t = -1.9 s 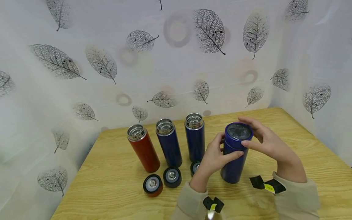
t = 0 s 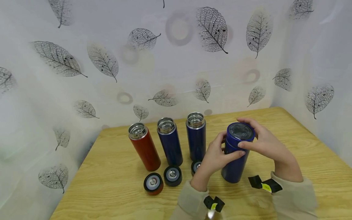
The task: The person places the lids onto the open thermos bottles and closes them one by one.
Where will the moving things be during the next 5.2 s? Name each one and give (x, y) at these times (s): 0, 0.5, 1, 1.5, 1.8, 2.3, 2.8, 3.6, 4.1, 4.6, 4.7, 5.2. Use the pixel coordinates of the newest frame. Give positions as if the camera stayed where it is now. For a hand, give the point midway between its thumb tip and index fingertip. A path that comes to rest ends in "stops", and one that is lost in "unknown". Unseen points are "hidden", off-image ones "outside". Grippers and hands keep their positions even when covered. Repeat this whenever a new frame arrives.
right hand: (238, 131) (243, 127) (242, 130) (240, 130) (245, 128) (243, 131) (242, 132) (242, 133) (242, 130) (242, 131) (242, 131) (241, 128)

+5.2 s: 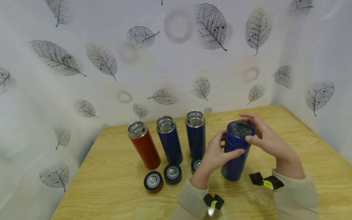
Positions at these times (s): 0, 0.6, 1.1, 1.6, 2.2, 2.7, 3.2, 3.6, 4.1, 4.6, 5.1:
right hand: (241, 126) (244, 127) (240, 130) (242, 128) (240, 129) (241, 129) (242, 129) (240, 129) (238, 131) (235, 130) (237, 128)

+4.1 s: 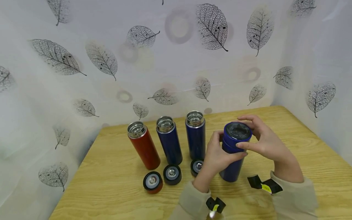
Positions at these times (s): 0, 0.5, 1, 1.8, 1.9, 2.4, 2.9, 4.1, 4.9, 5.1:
blue thermos bottle: (232, 163) (232, 162) (231, 162) (231, 160) (231, 160) (230, 162) (230, 162) (233, 144) (232, 138) (232, 138)
blue thermos lid: (237, 134) (237, 134) (236, 134) (235, 132) (235, 132) (235, 133) (235, 133) (237, 120) (237, 114) (236, 114)
left hand: (237, 143) (237, 140) (236, 141) (237, 140) (237, 140) (236, 140) (234, 142) (227, 139) unknown
right hand: (238, 132) (235, 131) (237, 129) (235, 132) (235, 132) (234, 132) (234, 135) (238, 121) (240, 115) (239, 114)

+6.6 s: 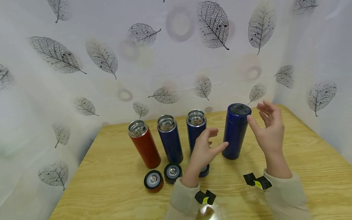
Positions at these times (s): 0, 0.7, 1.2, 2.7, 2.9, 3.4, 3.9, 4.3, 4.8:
blue thermos lid: (204, 170) (204, 170) (204, 170) (204, 170) (199, 167) (197, 168) (197, 168) stops
left hand: (223, 136) (211, 140) (198, 143) (192, 141) stops
right hand: (256, 109) (227, 125) (213, 133) (195, 159) (194, 162) (195, 168) (197, 170) stops

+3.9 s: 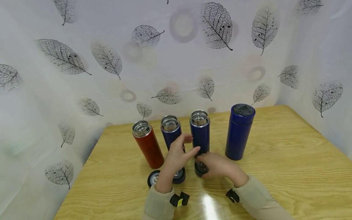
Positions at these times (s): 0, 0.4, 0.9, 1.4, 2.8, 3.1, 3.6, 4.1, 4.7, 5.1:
blue thermos bottle: (201, 134) (201, 134) (201, 134) (201, 134) (202, 135) (201, 134) (201, 134) (202, 138) (205, 147) (206, 151)
blue thermos lid: (201, 168) (201, 170) (201, 170) (203, 172) (222, 145) (223, 136) (220, 130) (222, 129) (219, 126) (212, 127)
left hand: (196, 141) (197, 141) (197, 141) (197, 142) (197, 132) (196, 129) (196, 128) (198, 132) (204, 140) (206, 143)
right hand: (200, 170) (201, 174) (199, 172) (201, 172) (217, 143) (218, 135) (220, 130) (219, 127) (220, 127) (215, 130)

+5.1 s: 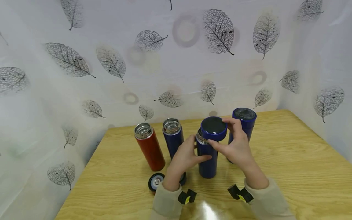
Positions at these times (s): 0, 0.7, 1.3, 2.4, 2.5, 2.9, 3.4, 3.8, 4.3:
blue thermos bottle: (207, 153) (207, 158) stops
blue thermos lid: (213, 129) (207, 132) stops
left hand: (207, 146) (207, 147) (205, 141) (206, 138) stops
right hand: (217, 132) (211, 135) (210, 136) (212, 132) (212, 132) (210, 133) (212, 129) (210, 132) (216, 125)

